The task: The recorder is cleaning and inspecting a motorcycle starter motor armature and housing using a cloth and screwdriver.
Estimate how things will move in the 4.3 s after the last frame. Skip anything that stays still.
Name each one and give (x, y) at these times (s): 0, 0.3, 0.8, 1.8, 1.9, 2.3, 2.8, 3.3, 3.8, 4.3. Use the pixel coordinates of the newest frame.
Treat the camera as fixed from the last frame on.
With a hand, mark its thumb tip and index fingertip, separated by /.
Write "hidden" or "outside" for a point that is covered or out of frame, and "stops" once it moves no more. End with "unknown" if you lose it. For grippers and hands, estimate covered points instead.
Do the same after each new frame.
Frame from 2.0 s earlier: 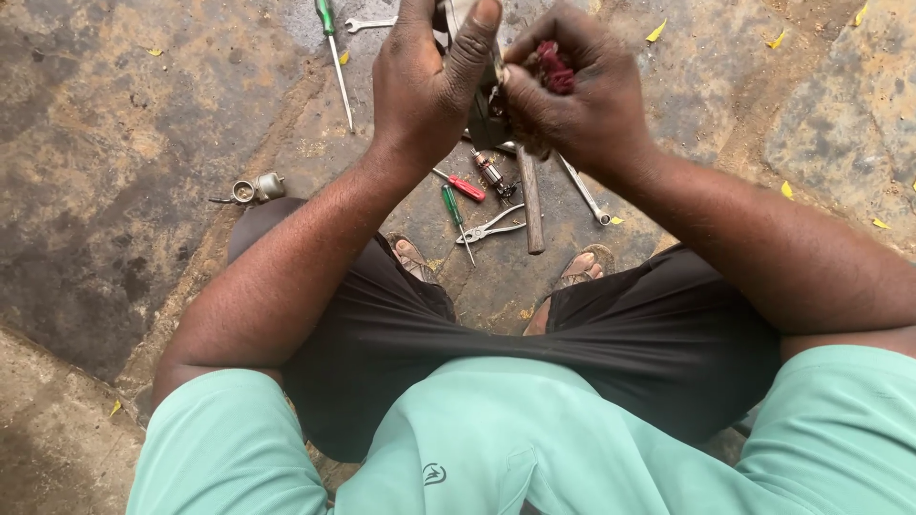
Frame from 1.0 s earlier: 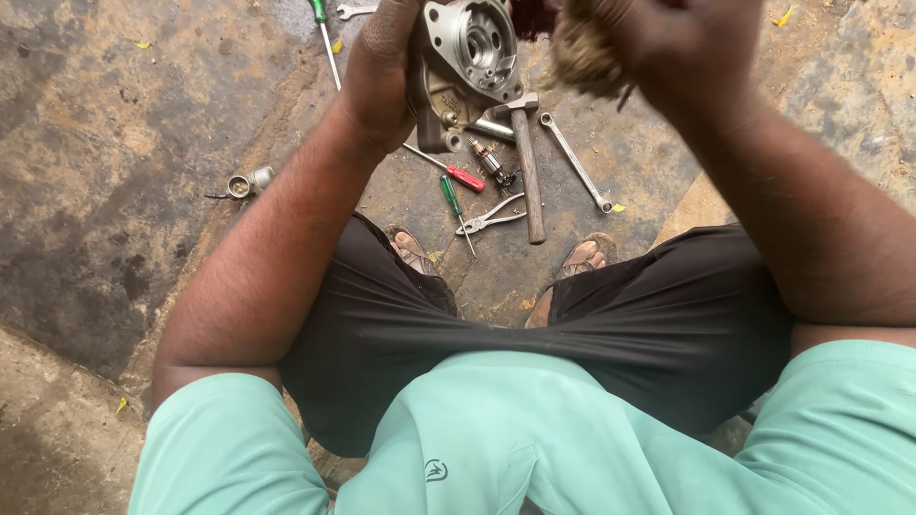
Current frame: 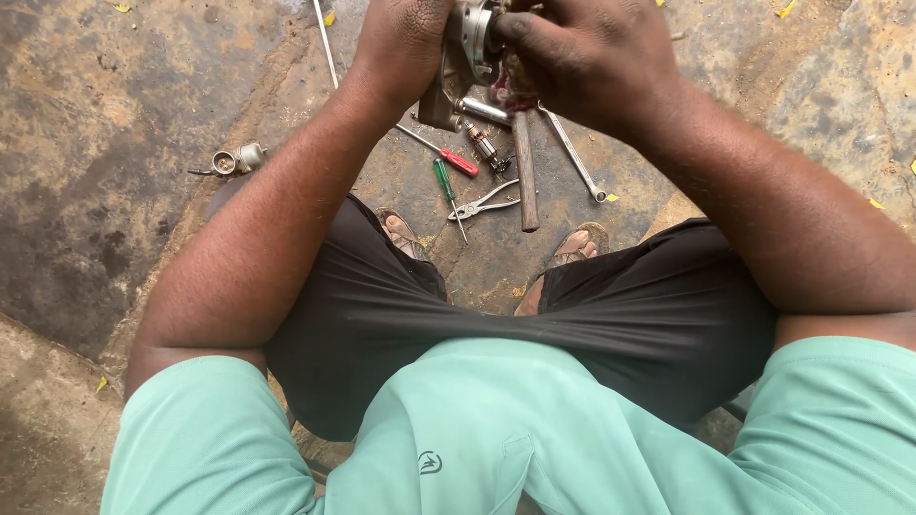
metal starter motor housing: (465, 54) (468, 60) (455, 72) (453, 64) (456, 69) (451, 66) (458, 76) (466, 46) (457, 36) (459, 66)
tan and maroon cleaning rag: (515, 79) (511, 100) (499, 124) (523, 101) (529, 134) outside (514, 8) (608, 137) hidden hidden
left hand: outside/(458, 11) outside/(463, 35) outside/(470, 9) outside (477, 0)/(469, 10) outside/(470, 1) (484, 12)/outside (467, 17)/outside outside (464, 8)/outside
right hand: (502, 58)/(508, 39) (505, 76)/(509, 51) (500, 84)/(492, 64) (497, 69)/(501, 71) (497, 78)/(505, 73) (489, 79)/(490, 70) (486, 83)/(494, 70) (592, 129)/(571, 132) (503, 76)/(494, 37) (505, 96)/(501, 77)

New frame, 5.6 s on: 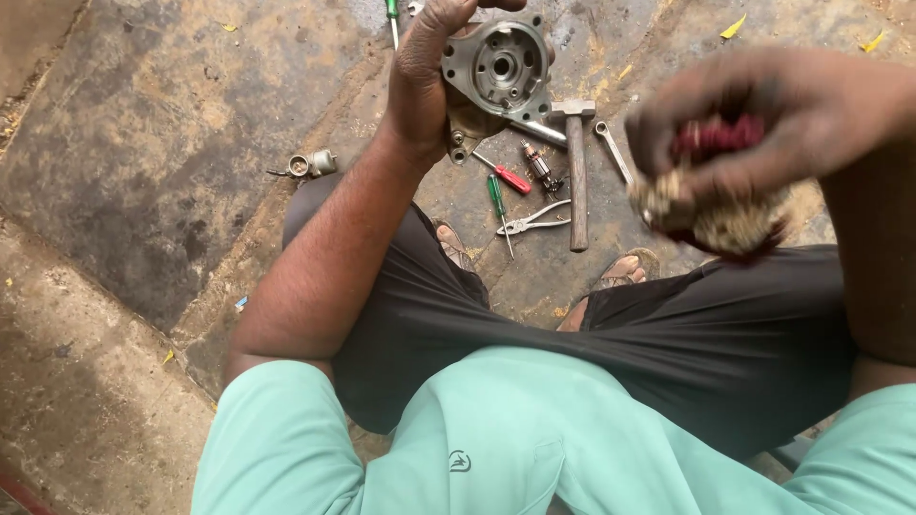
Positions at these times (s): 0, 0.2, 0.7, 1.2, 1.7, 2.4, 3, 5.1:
metal starter motor housing: (497, 72) (518, 86) (515, 111) (558, 127) (532, 116) (522, 96) (522, 105) (485, 78)
tan and maroon cleaning rag: (711, 193) (654, 96) (553, 112) (666, 208) (590, 118) (555, 122) (573, 118) (548, 153)
dark green-handled medium screwdriver: hidden hidden hidden hidden hidden hidden (755, 137) (564, 94)
left hand: (457, 10)/(509, 4) (488, 19)/(529, 13) (538, 40)/(549, 57) (568, 83)/(578, 71) (542, 56)/(570, 49) (540, 62)/(542, 33) (543, 83)/(541, 42) (465, 42)/(468, 74)
right hand: (695, 207)/(678, 190) (696, 60)/(692, 54) (554, 110)/(560, 86) (663, 139)/(646, 123) (609, 104)/(594, 83) (565, 145)/(558, 90) (815, 72)/(834, 54) (543, 105)/(541, 93)

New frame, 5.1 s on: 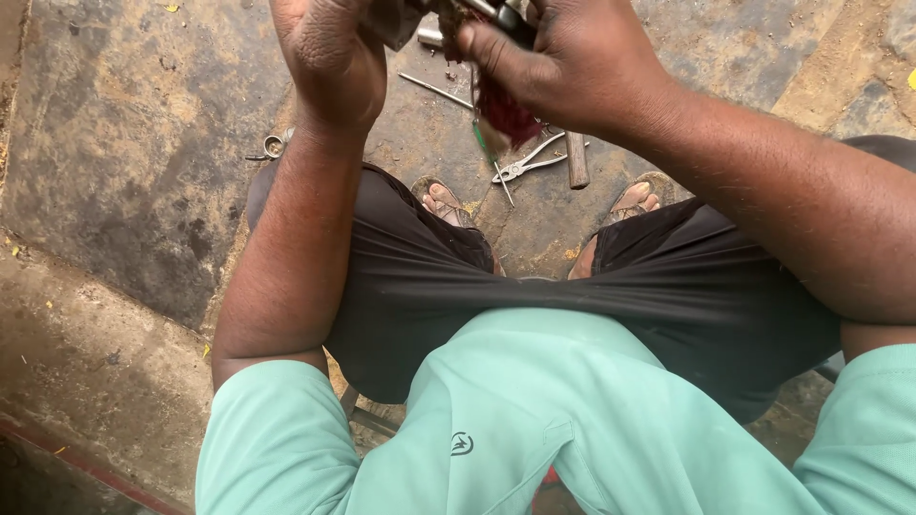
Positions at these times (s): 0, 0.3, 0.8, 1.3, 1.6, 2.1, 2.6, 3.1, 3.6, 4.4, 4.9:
metal starter motor housing: (398, 17) (393, 20) outside outside outside outside outside outside outside outside outside
tan and maroon cleaning rag: (494, 93) (442, 50) outside (488, 89) outside (473, 103) outside (467, 60) (484, 9) (453, 3) (468, 30)
dark green-handled medium screwdriver: (497, 14) (471, 28) hidden hidden hidden hidden hidden hidden hidden (505, 27) hidden
left hand: outside/(379, 15) outside/(359, 10) outside (402, 25)/outside outside (388, 25)/outside outside (337, 39)/outside outside outside (344, 31)/outside
right hand: (471, 36)/(471, 20) (465, 48)/(461, 61) (470, 21)/outside (468, 37)/(460, 13) (464, 45)/outside (463, 51)/(456, 38) (480, 22)/outside (476, 51)/(464, 19) (490, 18)/outside (466, 58)/outside (475, 57)/(471, 5)

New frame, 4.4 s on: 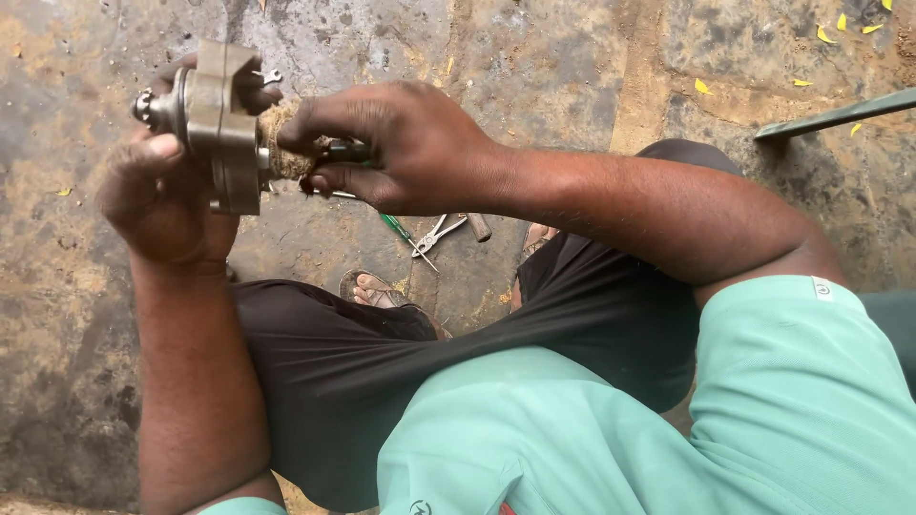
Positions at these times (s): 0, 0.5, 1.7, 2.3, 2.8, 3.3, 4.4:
metal starter motor housing: (215, 126) (227, 140) (256, 105) (248, 126) (238, 152) (209, 170) (280, 171)
tan and maroon cleaning rag: (291, 146) (317, 158) (301, 83) (361, 205) (311, 166) (329, 167) (305, 171)
left hand: (175, 143)/(212, 73) (205, 189)/(177, 89) (250, 135)/(242, 65) (253, 138)/(221, 65) (210, 127)/(216, 108) (113, 149)/(180, 126) (238, 132)/(277, 119)
right hand: (316, 179)/(298, 142) (327, 175)/(315, 140) (317, 127)/(322, 118) (329, 180)/(318, 173) (355, 180)/(350, 177) (375, 176)/(341, 137) (359, 185)/(332, 184)

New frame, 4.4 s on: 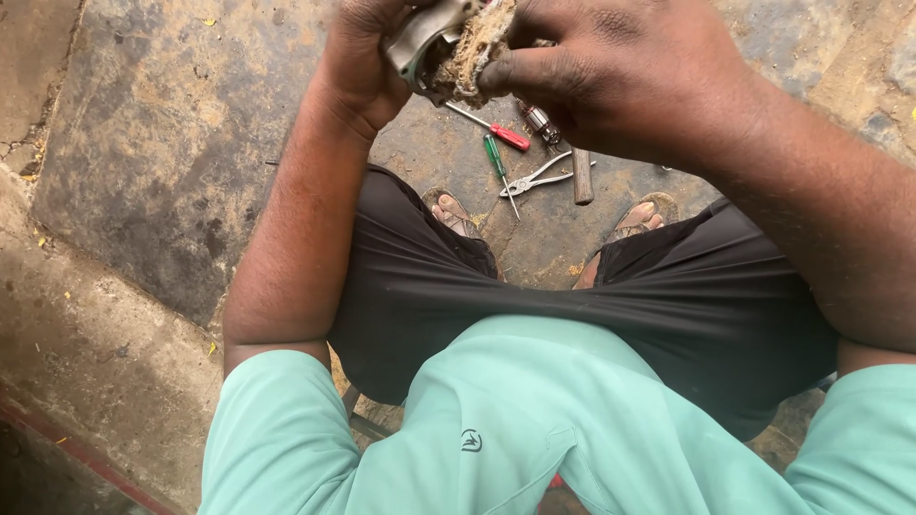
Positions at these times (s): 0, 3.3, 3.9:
metal starter motor housing: (432, 46) hidden (404, 169)
tan and maroon cleaning rag: (475, 50) hidden (524, 138)
copper-wound motor armature: (540, 123) (540, 123) (515, 92)
right hand: (524, 87)/(499, 75) (542, 123)/(544, 119) (507, 118)/(516, 94)

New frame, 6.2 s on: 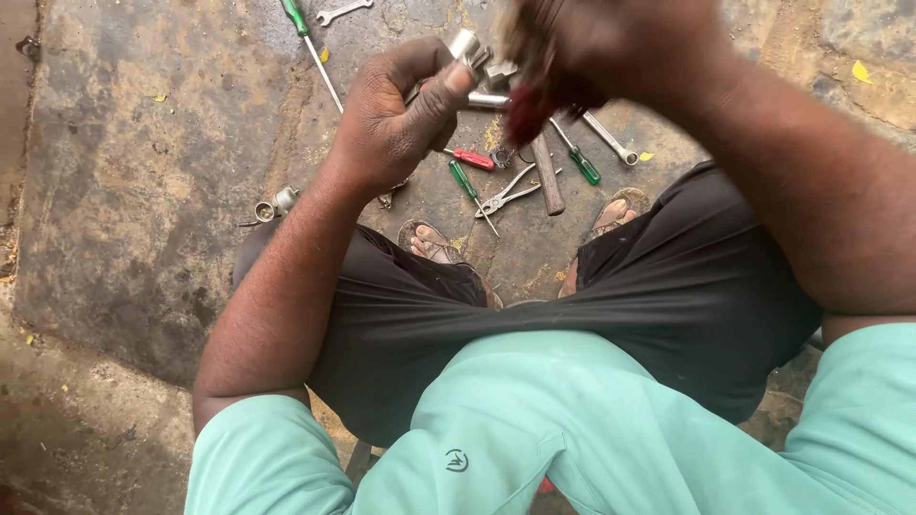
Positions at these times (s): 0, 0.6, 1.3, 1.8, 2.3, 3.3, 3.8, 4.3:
tan and maroon cleaning rag: (537, 69) (536, 125) (499, 129) (480, 124) (493, 38) (532, 135) (505, 52) hidden
copper-wound motor armature: (461, 79) (461, 105) (466, 129) (463, 129) (452, 99) (465, 111) (447, 97) (459, 102)
left hand: (459, 70)/(462, 93) (453, 67)/(471, 111) (454, 89)/(485, 123) (447, 94)/(482, 110) (478, 113)/(450, 86) (495, 120)/(460, 95) (471, 99)/(443, 74) (460, 109)/(450, 81)
right hand: (527, 28)/(532, 52) (491, 73)/(471, 70) (475, 92)/(470, 70) (478, 80)/(470, 77) (540, 10)/(522, 35) (491, 92)/(486, 80) (523, 87)/(522, 81) (487, 117)/(492, 93)

